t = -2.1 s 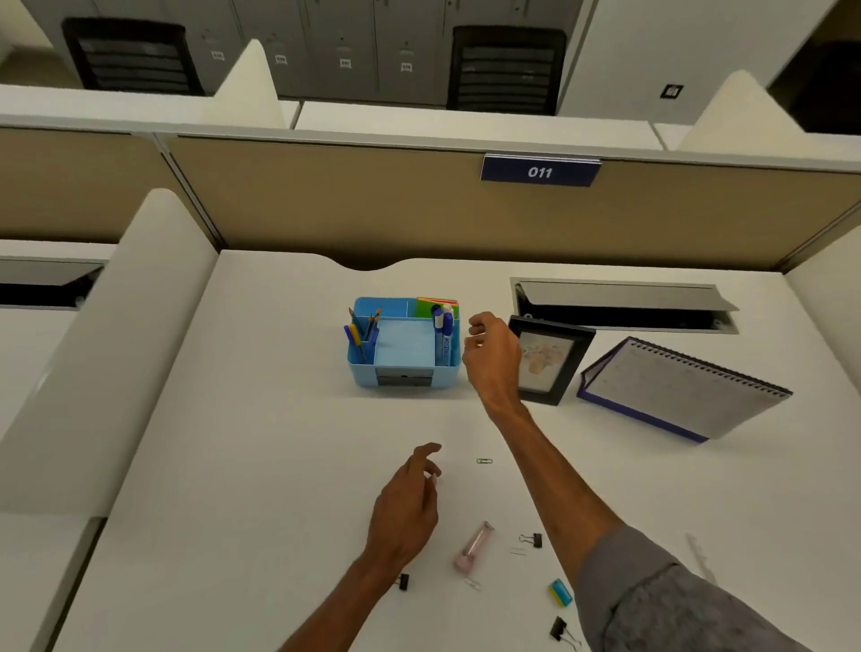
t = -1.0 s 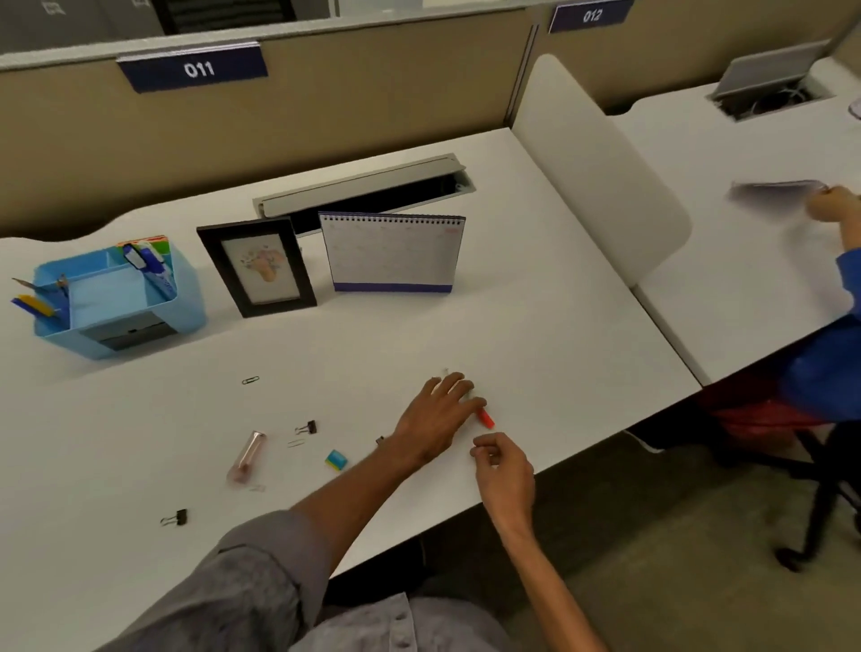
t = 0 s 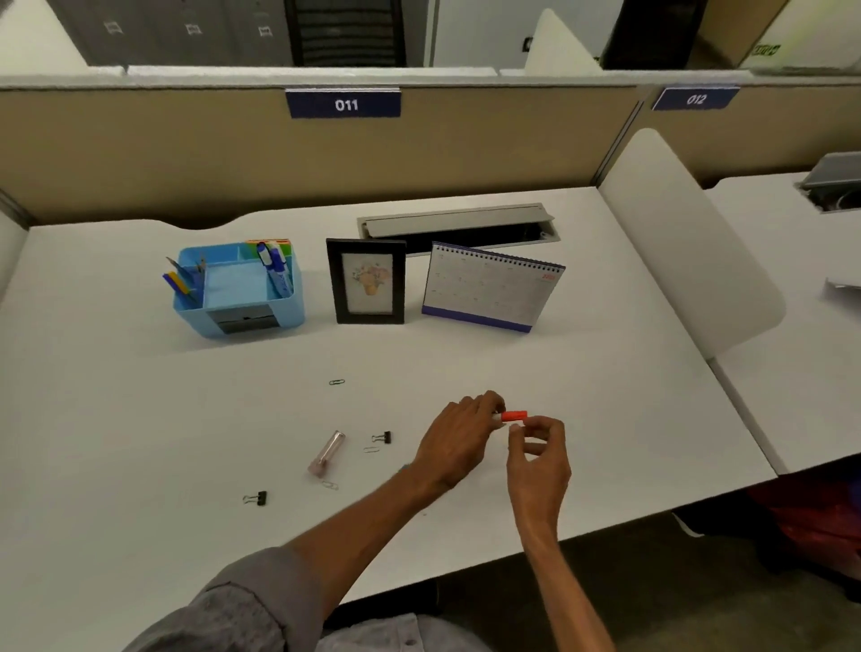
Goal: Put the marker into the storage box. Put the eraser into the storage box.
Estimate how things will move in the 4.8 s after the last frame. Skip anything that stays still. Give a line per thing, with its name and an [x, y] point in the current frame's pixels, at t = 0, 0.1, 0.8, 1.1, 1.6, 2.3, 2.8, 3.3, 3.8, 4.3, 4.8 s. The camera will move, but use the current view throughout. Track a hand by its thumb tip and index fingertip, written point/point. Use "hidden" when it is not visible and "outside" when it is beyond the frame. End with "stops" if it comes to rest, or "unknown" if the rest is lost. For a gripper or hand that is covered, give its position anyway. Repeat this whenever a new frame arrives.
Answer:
white marker with orange cap: [502, 418] [476, 403] [318, 357] [276, 324] [264, 267] stops
clear pink tube: [327, 453] [327, 453] [327, 453] [327, 453] [327, 453] [327, 453] [325, 437] [274, 397] [220, 320] [199, 286] [199, 288]
left hand: [498, 424]/[500, 406] [475, 411]/[474, 392] [311, 363]/[310, 359] [269, 346]/[256, 326] [237, 382]/[227, 348] [308, 424]/[302, 410] [324, 437]/[314, 426] [271, 382]/[270, 384] [190, 348]/[212, 354] [184, 373]/[198, 375] [215, 378]/[227, 378]
right hand: [515, 427]/[530, 420] [490, 409]/[508, 403] [315, 358]/[331, 345] [272, 314]/[284, 303] [244, 249]/[262, 246] [329, 324]/[330, 319] [359, 414]/[353, 407] [258, 418]/[272, 365] [199, 342]/[213, 295] [184, 299]/[191, 259] [215, 310]/[228, 272]

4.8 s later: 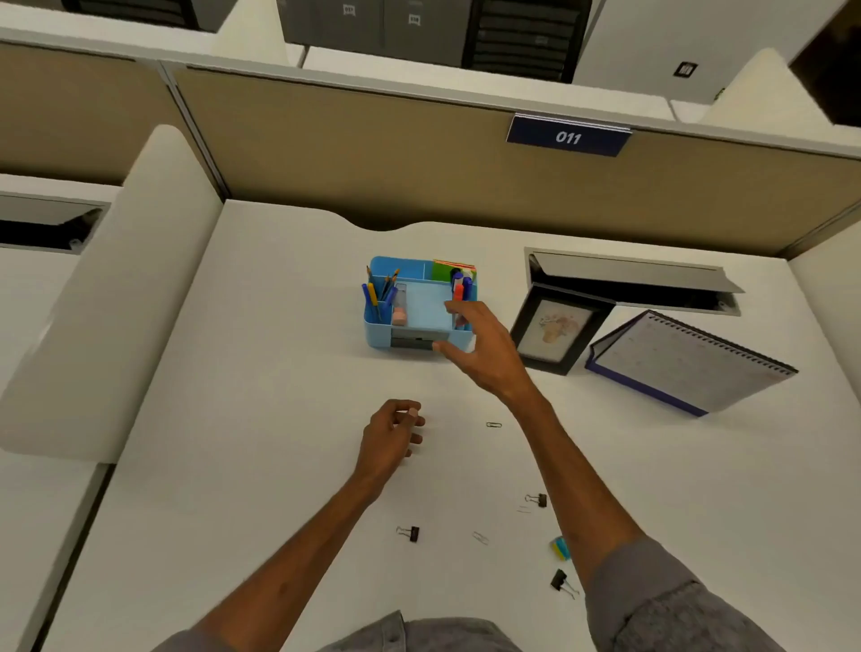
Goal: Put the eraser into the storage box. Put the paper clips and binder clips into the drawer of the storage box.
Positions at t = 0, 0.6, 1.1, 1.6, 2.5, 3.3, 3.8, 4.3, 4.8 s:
blue and yellow eraser: [558, 547] [558, 547] [558, 547] [567, 535] [455, 393] [419, 311] stops
left hand: [409, 407]/[415, 407] [541, 497]/[545, 496] [588, 574]/[569, 529] [579, 545]/[566, 525] [443, 425]/[437, 394] [389, 378]/[385, 324] [394, 379]/[385, 326] [396, 381]/[388, 325] [383, 381]/[387, 324]
right hand: [437, 345]/[451, 307] [606, 537]/[603, 524] [650, 557]/[646, 541] [611, 543]/[607, 523] [458, 404]/[457, 382] [421, 317]/[425, 297] [430, 375]/[431, 359] [420, 368]/[418, 350] [412, 364]/[421, 347]

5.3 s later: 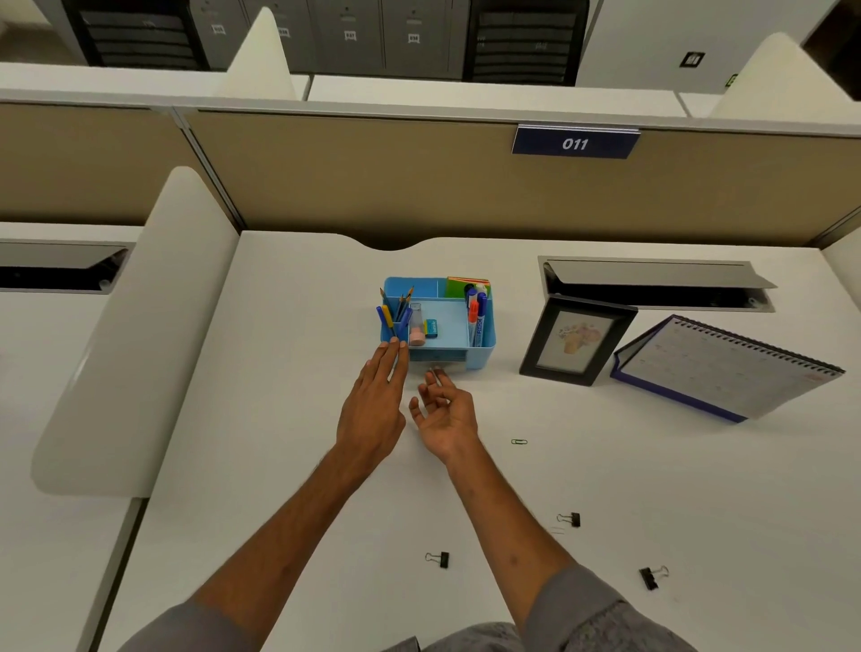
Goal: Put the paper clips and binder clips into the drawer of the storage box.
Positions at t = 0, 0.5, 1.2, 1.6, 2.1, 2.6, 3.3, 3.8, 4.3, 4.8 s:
small black binder clip: [573, 519] [573, 519] [573, 519] [573, 519] [580, 513] [505, 449] [456, 404] [427, 377] stops
small black binder clip: [443, 559] [443, 559] [443, 559] [443, 559] [443, 559] [443, 559] [443, 559] [443, 559] [443, 559] [472, 513]
left hand: [396, 407]/[397, 343] [396, 404]/[396, 342] [398, 414]/[399, 356] [457, 457]/[461, 406] [534, 503]/[538, 478] [500, 442]/[497, 450] [401, 451]/[411, 449] [417, 458]/[427, 456] [430, 501]/[439, 499] [464, 506]/[461, 521]
right hand: [427, 391]/[430, 370] [429, 409]/[428, 392] [475, 459]/[468, 444] [592, 530]/[577, 504] [584, 523]/[579, 512] [511, 452]/[514, 444] [430, 357]/[439, 356] [454, 416]/[457, 413] [441, 580]/[445, 549] [477, 528]/[482, 519]

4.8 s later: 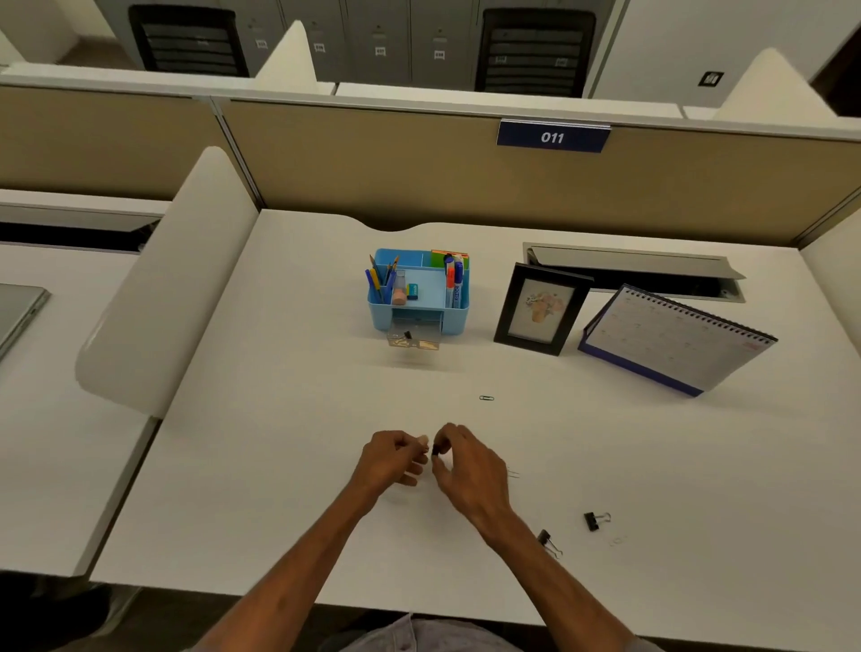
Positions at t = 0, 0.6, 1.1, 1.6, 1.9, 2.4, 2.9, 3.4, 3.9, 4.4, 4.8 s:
small black binder clip: [436, 449] [433, 359] [412, 336] [421, 332] [421, 332] [421, 332] [421, 332] [421, 332] hidden hidden hidden
black binder clip: [593, 520] [593, 520] [593, 520] [593, 520] [592, 521] [589, 523] [568, 480] [461, 368] [412, 325] [401, 323] [401, 323]
left hand: [426, 436]/[423, 451] [412, 357]/[420, 364] [385, 343]/[410, 362] [441, 384]/[446, 389] [541, 469]/[548, 469] [588, 512]/[591, 510] [571, 472]/[568, 476] [454, 367]/[450, 363] [396, 354]/[400, 346] [410, 375]/[419, 368] [483, 445]/[495, 441]
right hand: [435, 455]/[440, 448] [435, 353]/[439, 355] [422, 318]/[433, 319] [503, 395]/[500, 395] [587, 500]/[586, 487] [603, 535]/[602, 514] [570, 487]/[580, 474] [481, 368]/[480, 371] [422, 315]/[429, 316] [469, 350]/[469, 354] [558, 479]/[555, 475]

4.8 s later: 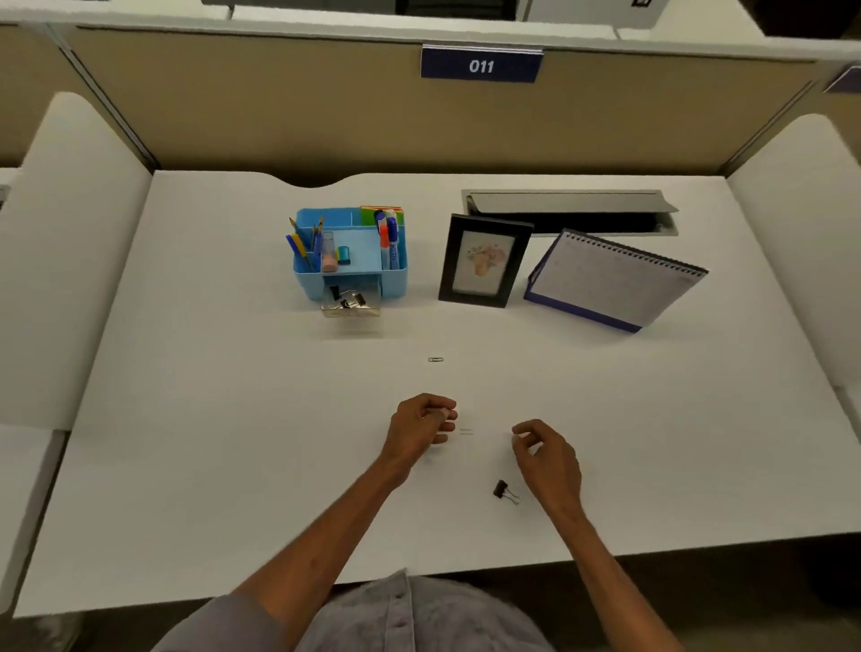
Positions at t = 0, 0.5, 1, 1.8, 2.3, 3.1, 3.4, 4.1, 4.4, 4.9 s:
black binder clip: [502, 489] [506, 493] [500, 459] [364, 297] [365, 302] [365, 302] [365, 302] hidden hidden hidden
clear plastic drawer: [351, 300] [351, 300] [351, 300] [351, 300] [351, 300] [361, 305] [361, 300] [360, 286] stops
left hand: [441, 415]/[454, 409] [499, 475]/[511, 471] [502, 456]/[502, 459] [340, 295]/[345, 299] [331, 314]/[336, 304] [327, 306]/[315, 273] [332, 306]/[320, 274] [329, 314]/[318, 277] [328, 314]/[317, 276] [319, 322]/[318, 277]
right hand: [518, 438]/[514, 435] [506, 504]/[511, 487] [495, 469]/[505, 455] [379, 295]/[381, 300] [376, 288]/[385, 284] [353, 374]/[351, 326] [351, 365]/[352, 320] [353, 337]/[358, 299] [360, 338]/[367, 294] [362, 336]/[368, 292]

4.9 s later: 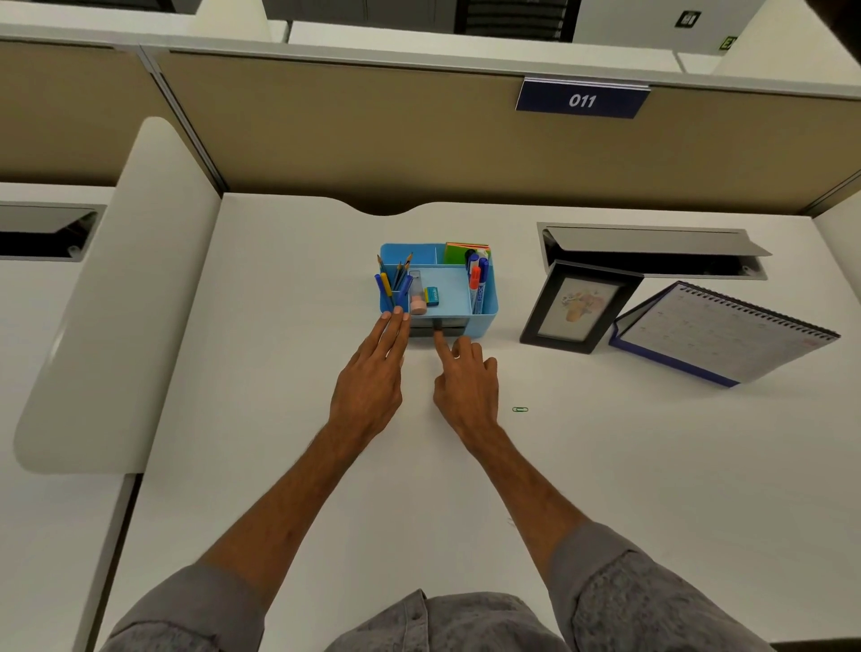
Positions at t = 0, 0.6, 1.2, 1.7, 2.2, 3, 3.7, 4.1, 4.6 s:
clear plastic drawer: [437, 331] [436, 351] stops
green paper clip: [519, 409] [519, 409] [519, 409] [519, 409] [515, 411] [486, 397] [436, 362] stops
left hand: [396, 364]/[398, 317] [391, 377]/[397, 318] [389, 377]/[396, 319] [488, 434]/[498, 390] [512, 424]/[510, 397] [484, 389]/[479, 390] [434, 412]/[443, 409] [513, 456]/[520, 453] [547, 489]/[551, 480]
right hand: [437, 378]/[443, 331] [432, 408]/[442, 360] [442, 414]/[452, 366] [540, 405]/[536, 394] [529, 411]/[530, 402] [497, 394]/[500, 394] [477, 355]/[482, 349] [574, 466]/[573, 470] [576, 494]/[571, 491]

